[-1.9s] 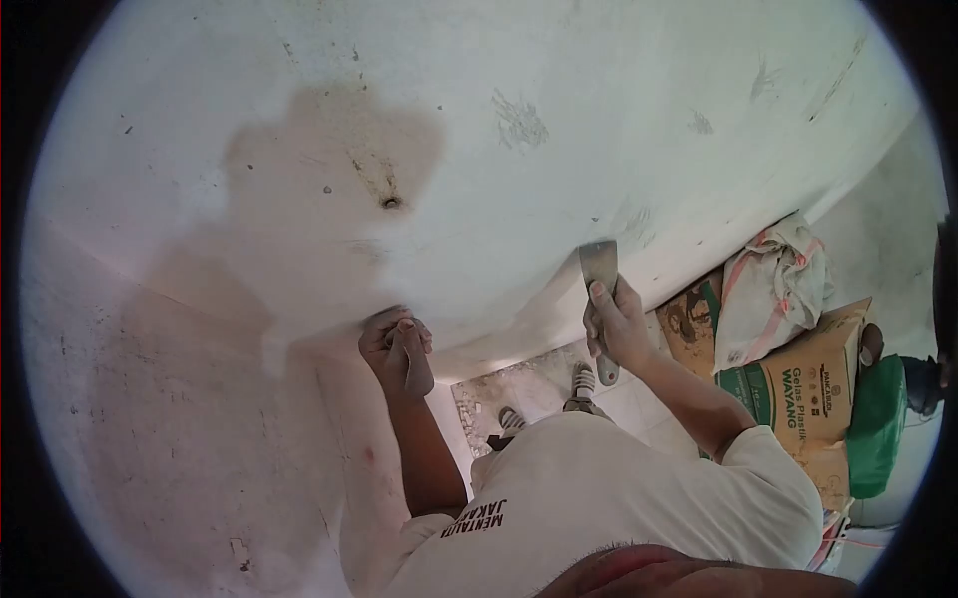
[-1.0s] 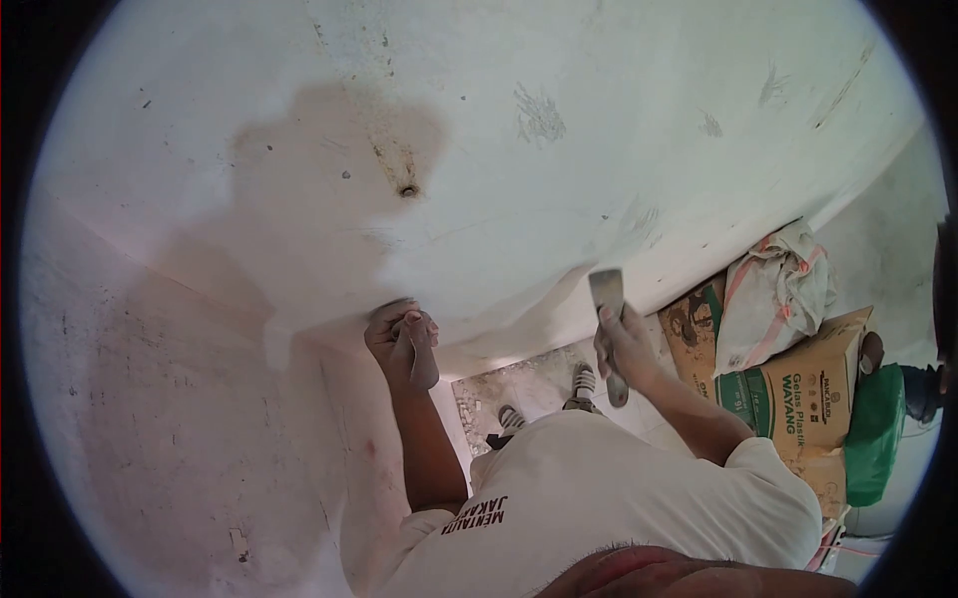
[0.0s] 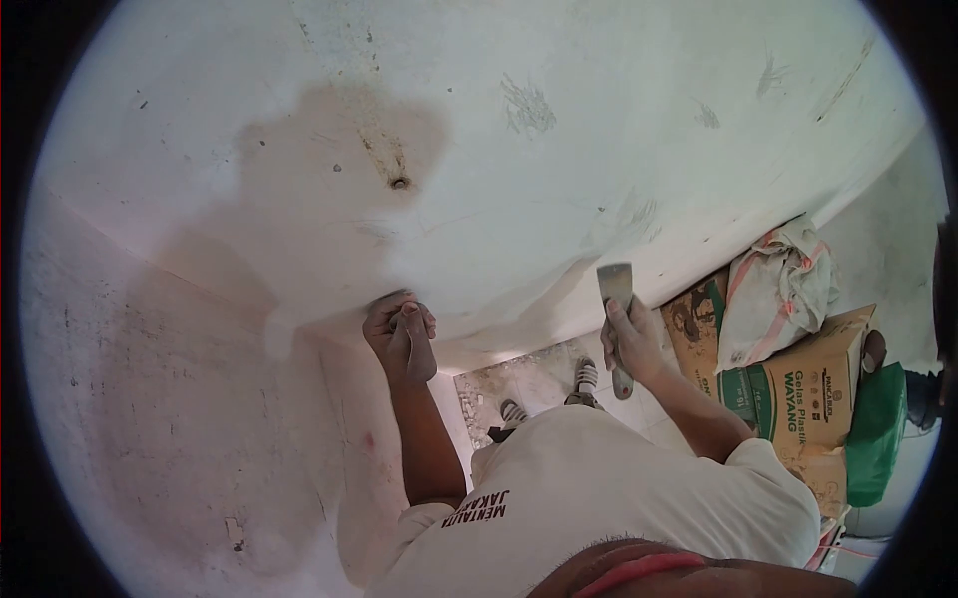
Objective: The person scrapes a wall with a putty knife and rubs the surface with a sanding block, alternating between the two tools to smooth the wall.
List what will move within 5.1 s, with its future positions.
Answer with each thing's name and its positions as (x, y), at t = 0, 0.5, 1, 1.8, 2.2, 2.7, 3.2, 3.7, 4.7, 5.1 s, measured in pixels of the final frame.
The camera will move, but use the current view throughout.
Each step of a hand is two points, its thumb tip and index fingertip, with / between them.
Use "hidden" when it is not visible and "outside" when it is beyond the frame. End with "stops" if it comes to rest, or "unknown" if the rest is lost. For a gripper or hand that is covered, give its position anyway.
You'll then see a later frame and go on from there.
metal putty knife: (620, 324) (614, 319) (622, 294) (629, 320) (611, 337) (618, 294) (623, 331) (615, 303) (580, 323) (589, 338)
folded brown sandpaper: (418, 345) (418, 345) (419, 345) (419, 344) (419, 346) (419, 344) (419, 346) (420, 346) (571, 397) (617, 384)
left hand: (409, 301)/(415, 299) (408, 301)/(414, 298) (410, 301)/(415, 298) (408, 302)/(412, 296) (407, 302)/(412, 299) (409, 302)/(414, 298) (408, 299)/(414, 296) (408, 300)/(415, 297) (585, 352)/(584, 336) (592, 331)/(590, 328)
right hand: (612, 300)/(604, 310) (607, 286)/(603, 295) (614, 268)/(610, 282) (620, 294)/(616, 305) (605, 301)/(603, 316) (608, 266)/(606, 278) (612, 301)/(607, 314) (606, 281)/(603, 299) (574, 336)/(567, 325) (639, 376)/(628, 348)

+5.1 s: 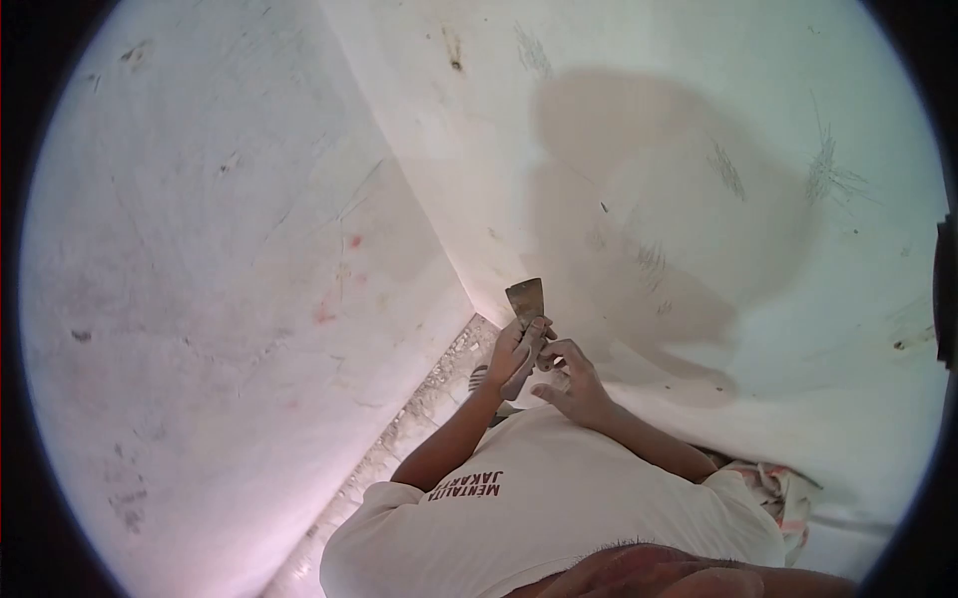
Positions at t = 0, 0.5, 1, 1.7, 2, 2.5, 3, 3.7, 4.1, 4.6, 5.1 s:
metal putty knife: (533, 320) (563, 334) (556, 324) (569, 303) (546, 335) (543, 318) (554, 298) (546, 301) (560, 305) (557, 306) (567, 401)
folded brown sandpaper: (518, 380) (589, 386) (651, 387) (649, 387) (649, 387) (644, 389) (632, 391) (627, 387) (637, 389) (644, 385) (596, 387)
left hand: (541, 319)/(548, 324) (575, 335)/(576, 330) (562, 304)/(567, 327) (585, 264)/(574, 308) (563, 301)/(552, 343) (564, 280)/(552, 322) (583, 263)/(565, 304) (569, 277)/(552, 317) (582, 277)/(562, 320) (570, 274)/(559, 321) (580, 379)/(583, 383)
right hand: (531, 386)/(548, 357) (584, 386)/(596, 357) (647, 387)/(654, 373) (645, 383)/(652, 374) (647, 381)/(651, 372) (641, 384)/(645, 376) (626, 388)/(631, 379) (624, 382)/(628, 375) (635, 387)/(636, 376) (641, 381)/(644, 370) (594, 378)/(592, 364)

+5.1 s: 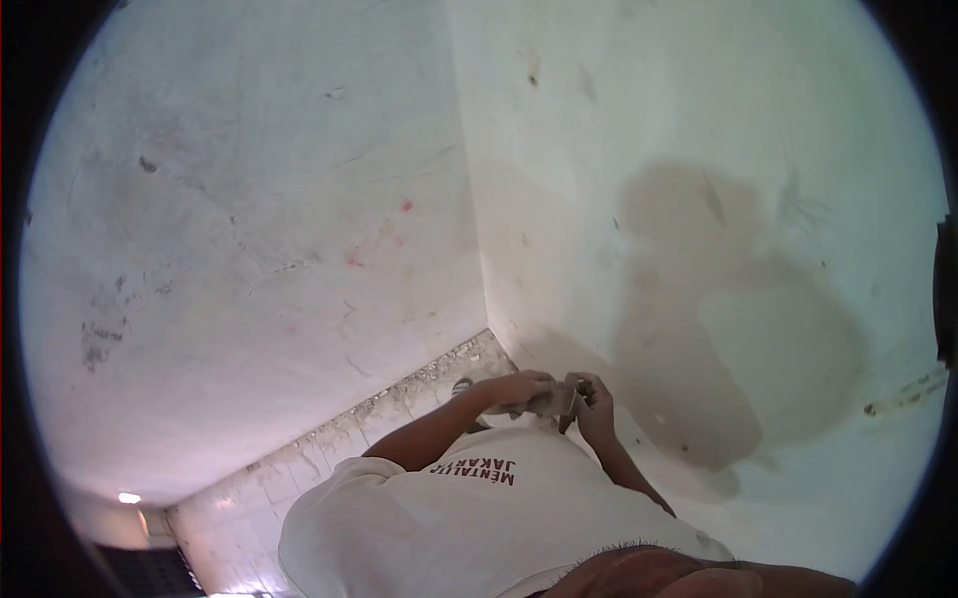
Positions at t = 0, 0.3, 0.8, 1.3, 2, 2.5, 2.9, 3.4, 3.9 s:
metal putty knife: (539, 402) (505, 396) (361, 388) (283, 399) (284, 385) (307, 318) (321, 314) (330, 319) (345, 312)
folded brown sandpaper: (570, 401) (531, 391) (385, 371) (295, 386) (333, 324) (411, 265) (418, 215) (405, 228) (413, 197)
left hand: (558, 384)/(560, 392) (527, 377)/(526, 391) (368, 365)/(377, 378) (287, 382)/(297, 383) (266, 359)/(306, 375) (294, 291)/(329, 307) (309, 288)/(345, 305) (316, 293)/(353, 307) (329, 286)/(367, 300)
right hand: (571, 391)/(574, 379) (533, 379)/(538, 370) (394, 372)/(398, 358) (304, 406)/(288, 372) (333, 307)/(335, 306) (410, 251)/(412, 252) (414, 217)/(418, 202) (401, 234)/(405, 220) (406, 201)/(412, 187)

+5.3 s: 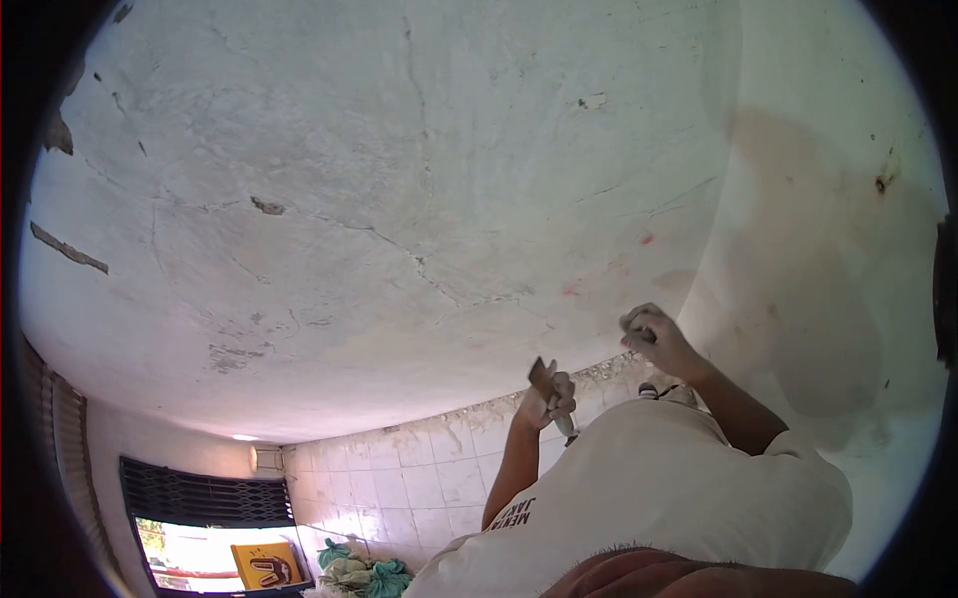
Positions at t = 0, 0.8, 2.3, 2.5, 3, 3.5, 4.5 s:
metal putty knife: (551, 395) (494, 443) (448, 453) (450, 454) (471, 436) (514, 390) (526, 370)
folded brown sandpaper: (639, 327) (506, 418) (470, 427) (480, 430) (506, 416) (565, 361) (617, 294)
left hand: (546, 362)/(562, 391) (499, 415)/(517, 411) (441, 423)/(469, 430) (448, 425)/(472, 431) (474, 406)/(490, 420) (524, 356)/(545, 363) (529, 339)/(551, 342)
right hand: (626, 342)/(633, 334) (500, 433)/(502, 422) (482, 417)/(487, 426) (493, 417)/(499, 421) (515, 400)/(505, 413) (568, 362)/(566, 359) (626, 288)/(614, 287)

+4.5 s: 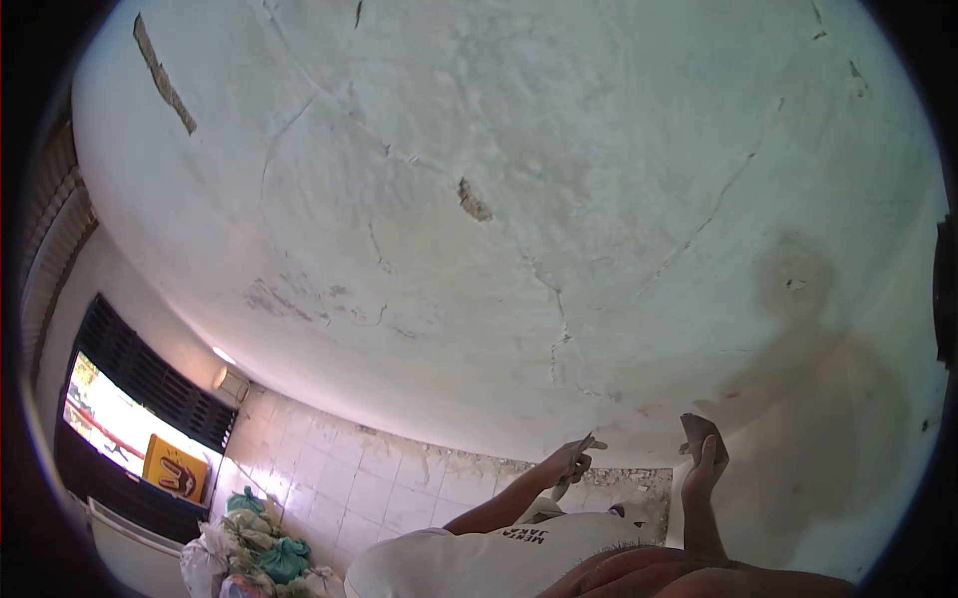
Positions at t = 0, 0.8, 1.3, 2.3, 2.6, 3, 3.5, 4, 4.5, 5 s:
metal putty knife: (572, 465) (458, 462) (400, 465) (390, 468) (388, 470) (399, 469) (432, 464) (474, 464) (453, 473) (470, 473)
folded brown sandpaper: (699, 437) (581, 368) (306, 287) (281, 256) (287, 162) (465, 146) (469, 283) (509, 252) (483, 444) (494, 445)
left hand: (592, 439)/(605, 448) (459, 436)/(483, 444) (398, 441)/(421, 447) (387, 444)/(407, 450) (385, 446)/(405, 452) (399, 445)/(418, 451) (433, 439)/(455, 445) (479, 438)/(499, 446) (458, 441)/(484, 441) (474, 438)/(492, 441)
right hand: (711, 435)/(697, 429) (544, 395)/(608, 335) (321, 289)/(275, 248) (299, 258)/(262, 247) (303, 166)/(267, 143) (453, 149)/(463, 114) (474, 277)/(447, 273) (505, 260)/(498, 239) (480, 455)/(481, 441) (498, 455)/(502, 426)

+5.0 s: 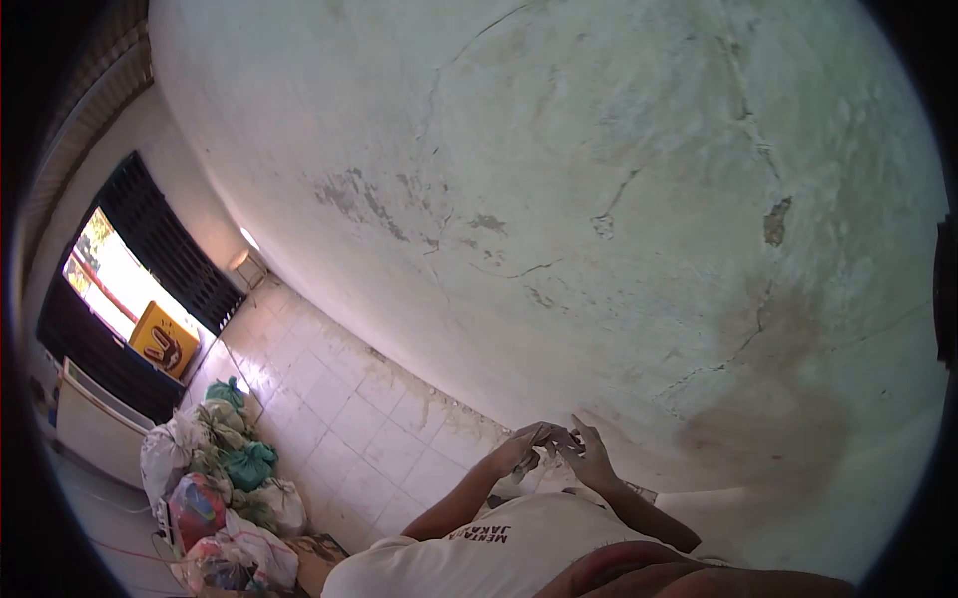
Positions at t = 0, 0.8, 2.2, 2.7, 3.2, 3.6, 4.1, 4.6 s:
metal putty knife: (527, 460) (444, 419) (431, 387) (467, 394) (538, 414) (569, 430) (557, 437) (559, 440)
folded brown sandpaper: (561, 438) (482, 402) (458, 389) (507, 401) (728, 458) (860, 452) (891, 423) (853, 366)
left hand: (546, 426)/(559, 432) (471, 395)/(476, 406) (449, 377)/(463, 397) (494, 382)/(496, 401) (568, 403)/(556, 423) (600, 417)/(586, 435) (583, 421)/(572, 440) (584, 419)/(574, 442)
right hand: (561, 449)/(573, 419) (467, 419)/(490, 383) (453, 393)/(455, 371) (494, 419)/(510, 390) (718, 459)/(740, 433) (851, 455)/(871, 441) (886, 417)/(897, 406) (829, 361)/(867, 340)

